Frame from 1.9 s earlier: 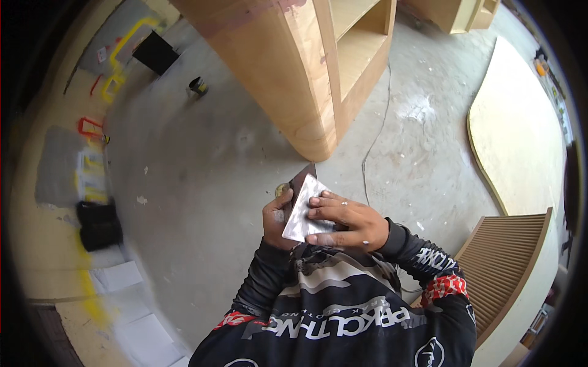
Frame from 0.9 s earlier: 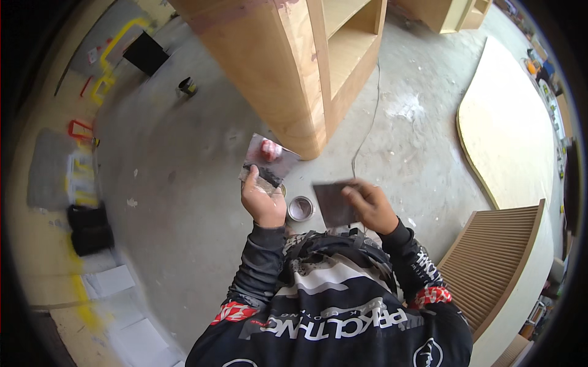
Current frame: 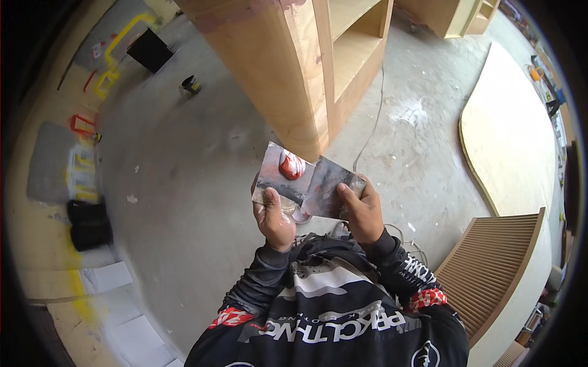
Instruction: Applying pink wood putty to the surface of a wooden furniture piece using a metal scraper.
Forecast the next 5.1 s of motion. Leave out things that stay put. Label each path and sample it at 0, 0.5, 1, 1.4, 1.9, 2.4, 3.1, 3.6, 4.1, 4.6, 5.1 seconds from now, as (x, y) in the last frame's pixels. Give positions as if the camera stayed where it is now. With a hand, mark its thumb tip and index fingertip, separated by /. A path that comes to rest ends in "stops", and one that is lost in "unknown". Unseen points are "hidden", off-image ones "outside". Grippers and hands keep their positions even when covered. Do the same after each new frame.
metal scraper with crusted grip: (283, 178) (301, 210) (289, 203) (296, 203) (296, 203) (276, 188) (297, 201) (314, 198) (301, 194) (290, 191) (304, 204)
plain flat metal scraper: (331, 189) (339, 178) (324, 199) (326, 196) (324, 197) (338, 202) (317, 196) (334, 225) (310, 207) (336, 194) (322, 182)
left hand: (268, 190)/(268, 172) (290, 210)/(297, 196) (271, 199)/(284, 184) (282, 192)/(294, 183) (280, 191)/(294, 185) (257, 191)/(268, 179) (281, 191)/(299, 178) (316, 235)/(315, 217) (281, 198)/(301, 189) (279, 191)/(287, 179) (294, 193)/(304, 183)
right hand: (343, 186)/(341, 179) (353, 181)/(351, 169) (341, 208)/(319, 202) (347, 212)/(326, 206) (339, 219)/(318, 211) (347, 212)/(341, 194) (330, 219)/(314, 210) (347, 206)/(334, 204) (330, 241)/(308, 237) (344, 218)/(322, 208) (342, 215)/(325, 198)

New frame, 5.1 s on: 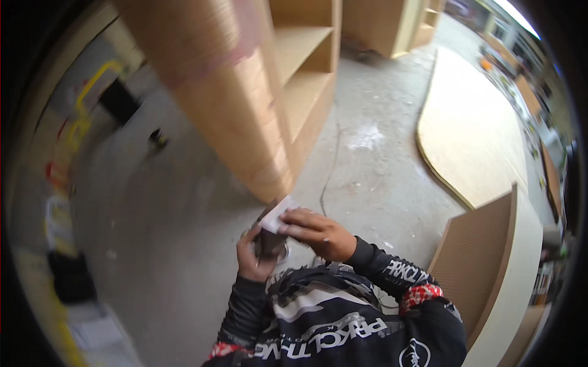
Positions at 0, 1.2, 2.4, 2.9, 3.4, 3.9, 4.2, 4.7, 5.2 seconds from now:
metal scraper with crusted grip: (269, 239) (246, 242) (249, 237) (224, 241) (184, 247) (168, 242) (176, 258) (177, 249) (204, 223)
plain flat metal scraper: (278, 216) (283, 235) (286, 230) (234, 220) (193, 227) (202, 241) (180, 240) (183, 233) (222, 223)
left hand: (258, 230)/(267, 221) (223, 240)/(238, 224) (234, 238)/(244, 224) (209, 231)/(221, 222) (170, 241)/(182, 225) (164, 253)/(173, 255) (170, 260)/(183, 263) (167, 250)/(174, 238) (218, 246)/(211, 236)
right hand: (303, 241)/(283, 228) (302, 243)/(279, 233) (306, 237)/(284, 235) (260, 244)/(235, 243) (212, 242)/(191, 241) (210, 244)/(207, 235) (187, 243)/(183, 232) (204, 244)/(182, 242) (229, 197)/(213, 207)

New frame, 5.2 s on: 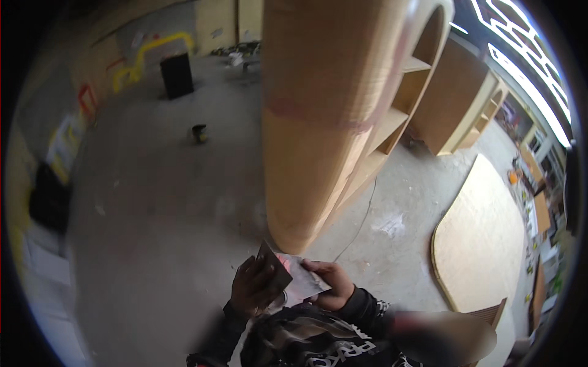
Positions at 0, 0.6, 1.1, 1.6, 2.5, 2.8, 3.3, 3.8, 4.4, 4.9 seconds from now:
metal scraper with crusted grip: (274, 269) (298, 251) (329, 219) (322, 201) (300, 199) (301, 202) (311, 203) (356, 182) (380, 194) (430, 188)
plain flat metal scraper: (301, 280) (321, 244) (373, 202) (418, 152) outside hidden outside outside (401, 202) (433, 193)
left hand: (277, 296)/(279, 286) (288, 252)/(295, 239) (317, 210)/(321, 202) (310, 193)/(317, 186) (289, 199)/(296, 195) (290, 202)/(298, 199) (303, 201)/(313, 198) (346, 180)/(344, 169) (373, 191)/(372, 181) (429, 209)/(438, 195)
right hand: (319, 260)/(297, 261) (339, 263)/(323, 257) (389, 215)/(379, 208) (441, 158)/(422, 159) outside unknown

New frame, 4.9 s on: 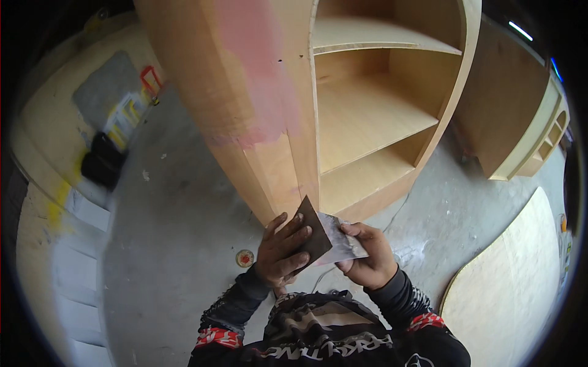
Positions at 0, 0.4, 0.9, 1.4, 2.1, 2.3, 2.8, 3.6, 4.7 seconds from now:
metal scraper with crusted grip: (311, 234) (313, 242) (315, 212) (286, 198) hidden hidden hidden (286, 217) (270, 205)
plain flat metal scraper: (339, 241) (337, 247) (347, 235) hidden hidden hidden hidden hidden (283, 205)
left hand: (303, 262)/(305, 250) (296, 236)/(309, 227) (317, 241)/(320, 228) (280, 213)/(288, 202) (262, 210)/(269, 197) (275, 212)/(281, 202) (254, 216)/(262, 203) (285, 223)/(288, 213) (262, 207)/(274, 197)
right hand: (345, 234)/(329, 228) (356, 271)/(347, 260) (366, 244)/(361, 232) unknown

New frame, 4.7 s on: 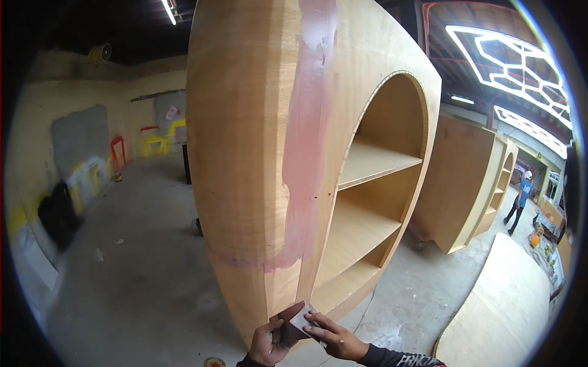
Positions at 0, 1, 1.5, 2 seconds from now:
metal scraper with crusted grip: (289, 322) (282, 331) (255, 309) (269, 322)
plain flat metal scraper: (306, 321) (300, 331) (300, 308) (367, 121)
left hand: (282, 324)/(291, 314) (271, 336)/(279, 324) (253, 313)/(248, 294) (265, 339)/(270, 319)
right hand: (322, 338)/(305, 328) (326, 341)/(302, 340) (316, 303)/(305, 302) (405, 143)/(400, 121)

